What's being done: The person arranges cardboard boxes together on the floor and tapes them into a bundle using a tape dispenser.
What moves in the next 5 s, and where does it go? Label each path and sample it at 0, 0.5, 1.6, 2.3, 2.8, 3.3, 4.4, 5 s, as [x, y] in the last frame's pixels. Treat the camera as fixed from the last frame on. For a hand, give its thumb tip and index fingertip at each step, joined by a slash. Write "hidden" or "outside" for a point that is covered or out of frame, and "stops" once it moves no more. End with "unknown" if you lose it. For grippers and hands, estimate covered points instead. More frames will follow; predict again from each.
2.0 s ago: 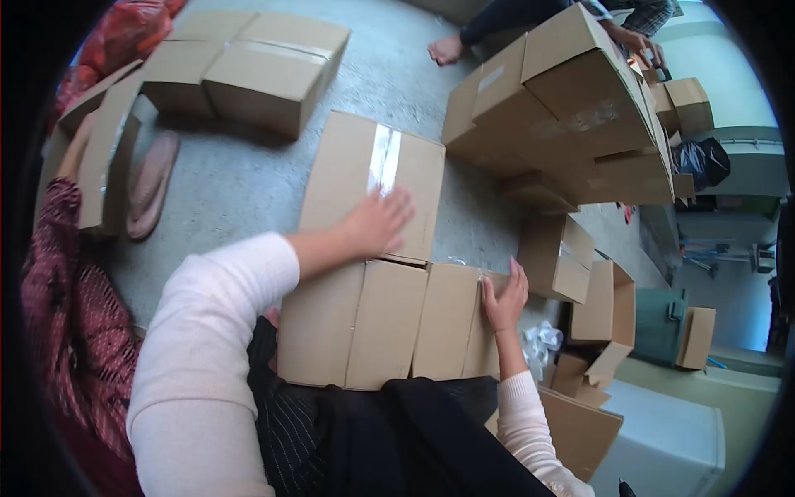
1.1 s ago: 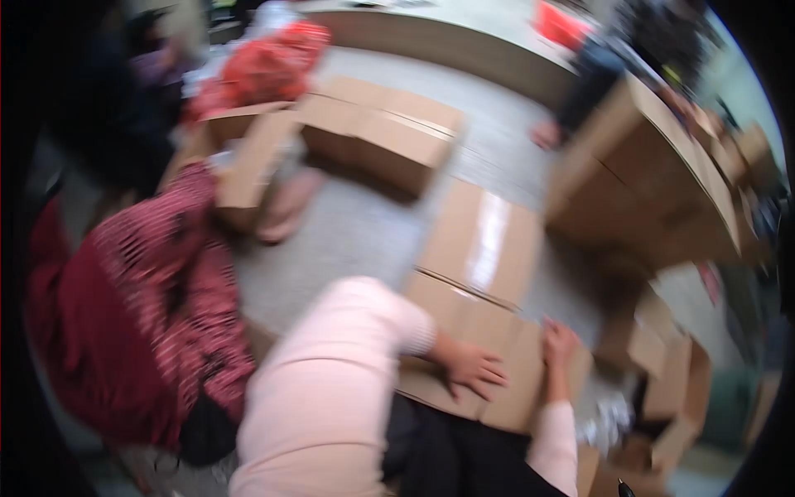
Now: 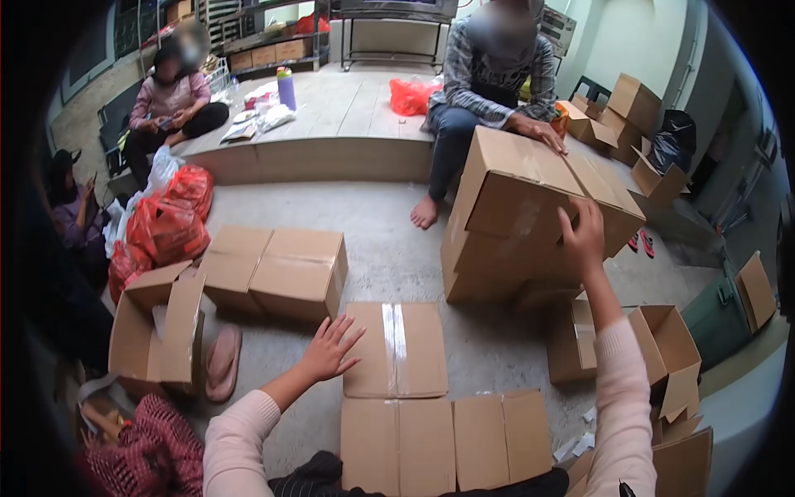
taped cardboard box: [515, 186] [515, 187] [527, 333] [482, 350] stops
taped cardboard box: [397, 445] [397, 445] [397, 445] [397, 445] [397, 445] [382, 440] stops
left hand: [360, 360]/[363, 330] [440, 184]/[443, 198] [536, 286]/[509, 261] [450, 304]/[437, 305] [410, 341]/[404, 323] [353, 436]/[334, 415] [355, 434]/[331, 417] [386, 441]/[387, 417]
right hand: [564, 212]/[574, 198] [548, 175]/[578, 187] [558, 335]/[543, 342] [520, 301]/[520, 295] [538, 376]/[537, 362] [533, 432]/[520, 433] [530, 434]/[559, 411] [502, 446]/[504, 430]

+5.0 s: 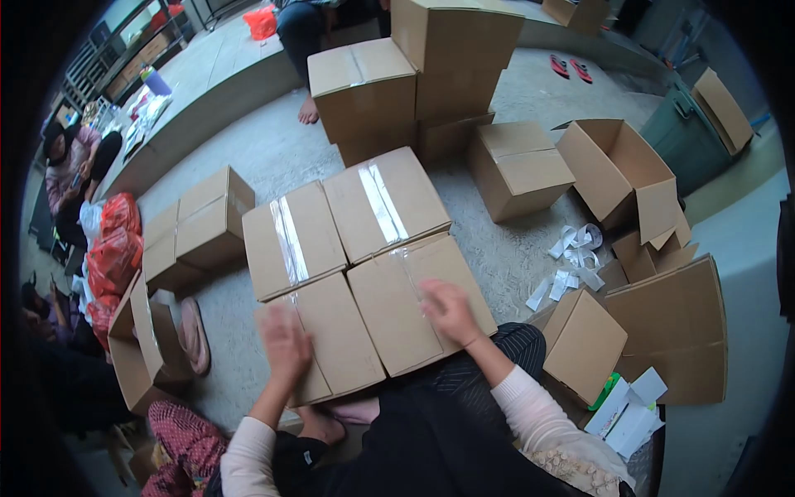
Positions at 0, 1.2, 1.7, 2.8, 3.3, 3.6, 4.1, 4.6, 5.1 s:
taped cardboard box: [417, 302] [440, 290] [462, 279] [183, 204] stops
taped cardboard box: [363, 87] [363, 87] [363, 87] [363, 87] [363, 87] [358, 90] [347, 102] [354, 126] [447, 239]
left hand: [308, 336]/[292, 309] [400, 319]/[383, 297] [424, 307]/[397, 302] [161, 208]/[147, 205] [168, 200]/[158, 196] [164, 204]/[157, 199] [191, 193]/[178, 194] [299, 147]/[320, 147] [362, 244]/[352, 227]
right hand: [423, 305]/[422, 286] [455, 256]/[468, 245] [508, 232]/[512, 246] [203, 200]/[220, 202] [318, 45]/[328, 39] [344, 57]/[352, 44] [328, 70]/[346, 55] [380, 105]/[386, 90] [543, 256]/[520, 244]

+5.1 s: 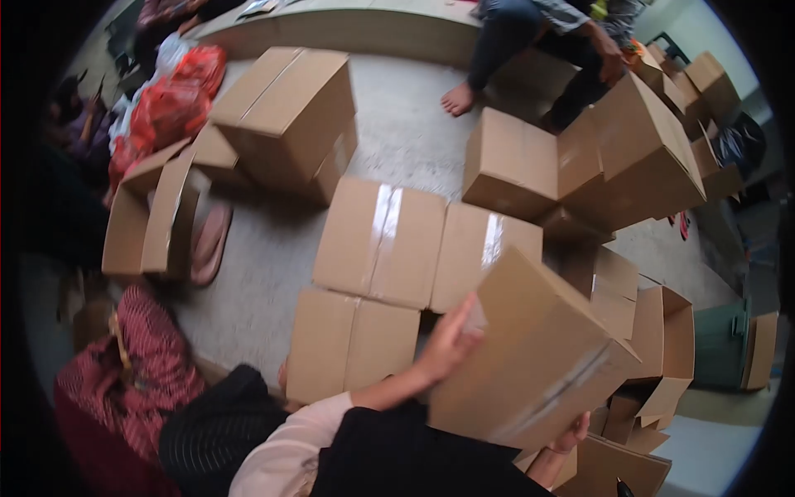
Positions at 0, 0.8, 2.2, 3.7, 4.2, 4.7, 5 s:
taped cardboard box: [532, 354] [465, 369] [472, 362] stops
left hand: [480, 336]/[468, 295] [313, 315]/[290, 296] [411, 412]/[397, 383] [384, 210]/[379, 193] [298, 317]/[310, 315] [323, 305]/[311, 291] outside
right hand: [585, 415]/[577, 393] [504, 380]/[509, 363] [442, 419]/[441, 392] [457, 371]/[477, 346] [444, 430]/[455, 412] outside outside

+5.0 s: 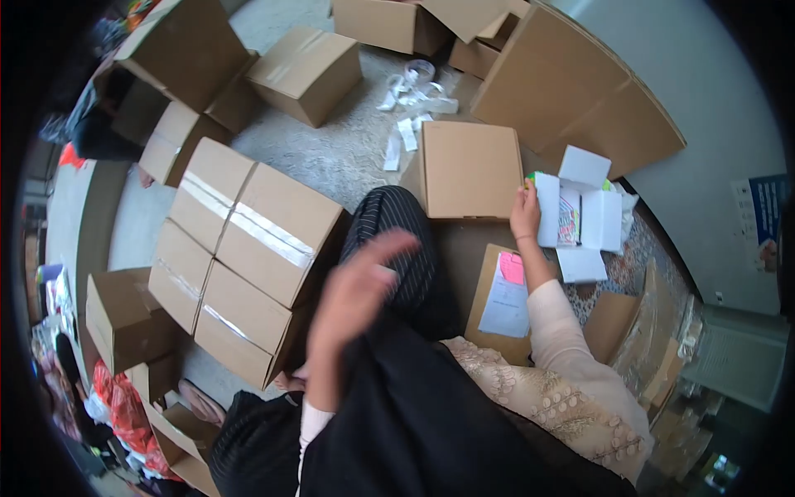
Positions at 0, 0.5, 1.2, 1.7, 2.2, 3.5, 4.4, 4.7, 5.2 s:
yellow and green tape dispenser: [529, 184] [537, 179] [463, 49] [233, 357] [217, 333] [349, 124] [163, 247] [181, 342] [151, 336]
left hand: [388, 266]/[405, 243] [322, 456]/[359, 443] [189, 369]/[200, 359] [220, 371]/[227, 359] [239, 402]/[240, 399] [264, 350]/[247, 326] [188, 343]/[188, 330] [185, 356]/[187, 350] [215, 354]/[217, 351]
right hand: [522, 187]/[525, 184] [514, 167]/[504, 177] [489, 61]/[486, 55] [243, 350]/[220, 369] [219, 329]/[203, 350] [361, 116]/[339, 138] [175, 240]/[153, 257] [184, 333]/[173, 357] [145, 329]/[144, 344]

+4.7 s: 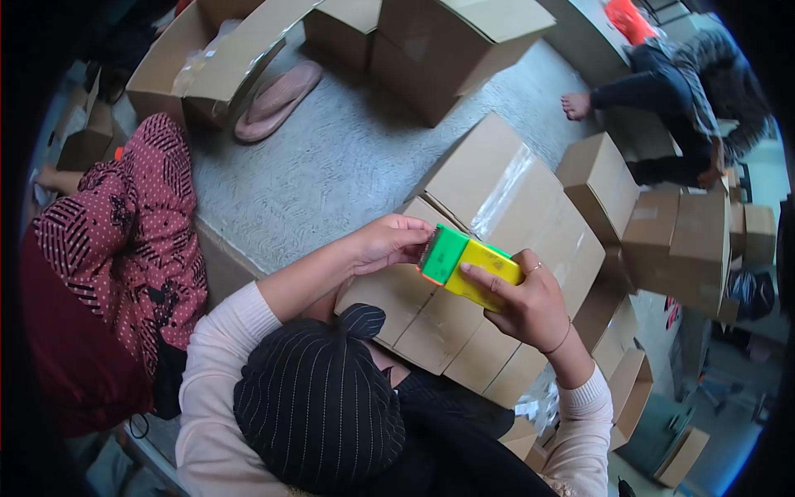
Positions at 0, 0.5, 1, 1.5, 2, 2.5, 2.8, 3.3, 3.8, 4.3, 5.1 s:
yellow and green tape dispenser: [470, 267] [495, 196] [507, 225] [502, 241] [490, 240] [543, 295] [571, 324] [589, 353] [555, 334] [555, 318] [563, 255]
left hand: [430, 232]/[439, 240] [363, 170]/[366, 174] [367, 173]/[369, 176] [399, 197]/[396, 192] [426, 194]/[424, 178] [460, 256]/[480, 226] [469, 264]/[490, 235] [536, 329]/[557, 316] [535, 328]/[557, 316] [535, 335]/[540, 326] [532, 206]/[531, 224]
right hand: [491, 305]/[467, 271] [533, 239]/[497, 186] [539, 270]/[508, 218] [528, 277]/[501, 236] [515, 273]/[490, 237] [562, 321]/[544, 294] [582, 346]/[570, 322] [595, 369]/[588, 353] [559, 345]/[553, 337] [546, 337]/[543, 320] [564, 291]/[573, 252]

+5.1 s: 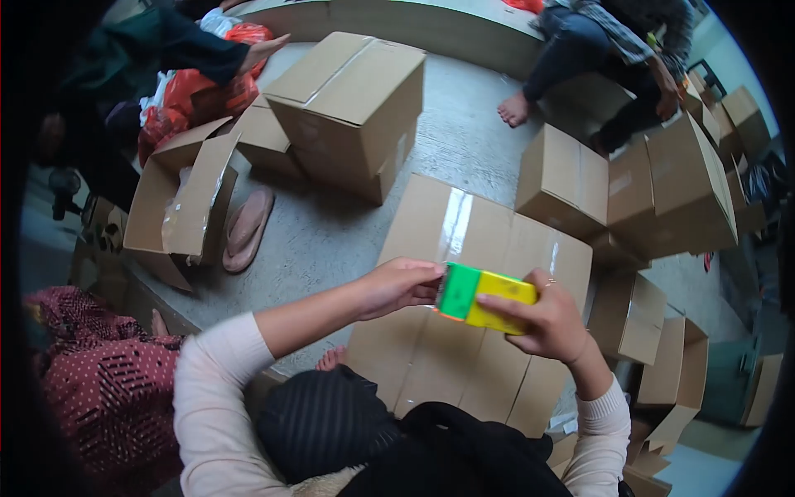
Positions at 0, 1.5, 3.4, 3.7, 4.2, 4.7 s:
yellow and green tape dispenser: [486, 299] [593, 296] [539, 420] [580, 349] [571, 353] [578, 353]
left hand: [439, 266]/[456, 278] [420, 270]/[421, 229] [587, 213]/[584, 219] [568, 196]/[569, 193] [559, 219]/[561, 217] [580, 191]/[583, 190]
right hand: [510, 330]/[486, 296] [597, 309]/[586, 295] [515, 439]/[541, 425] [555, 383]/[581, 364] [552, 391]/[577, 375] [562, 392]/[586, 375]

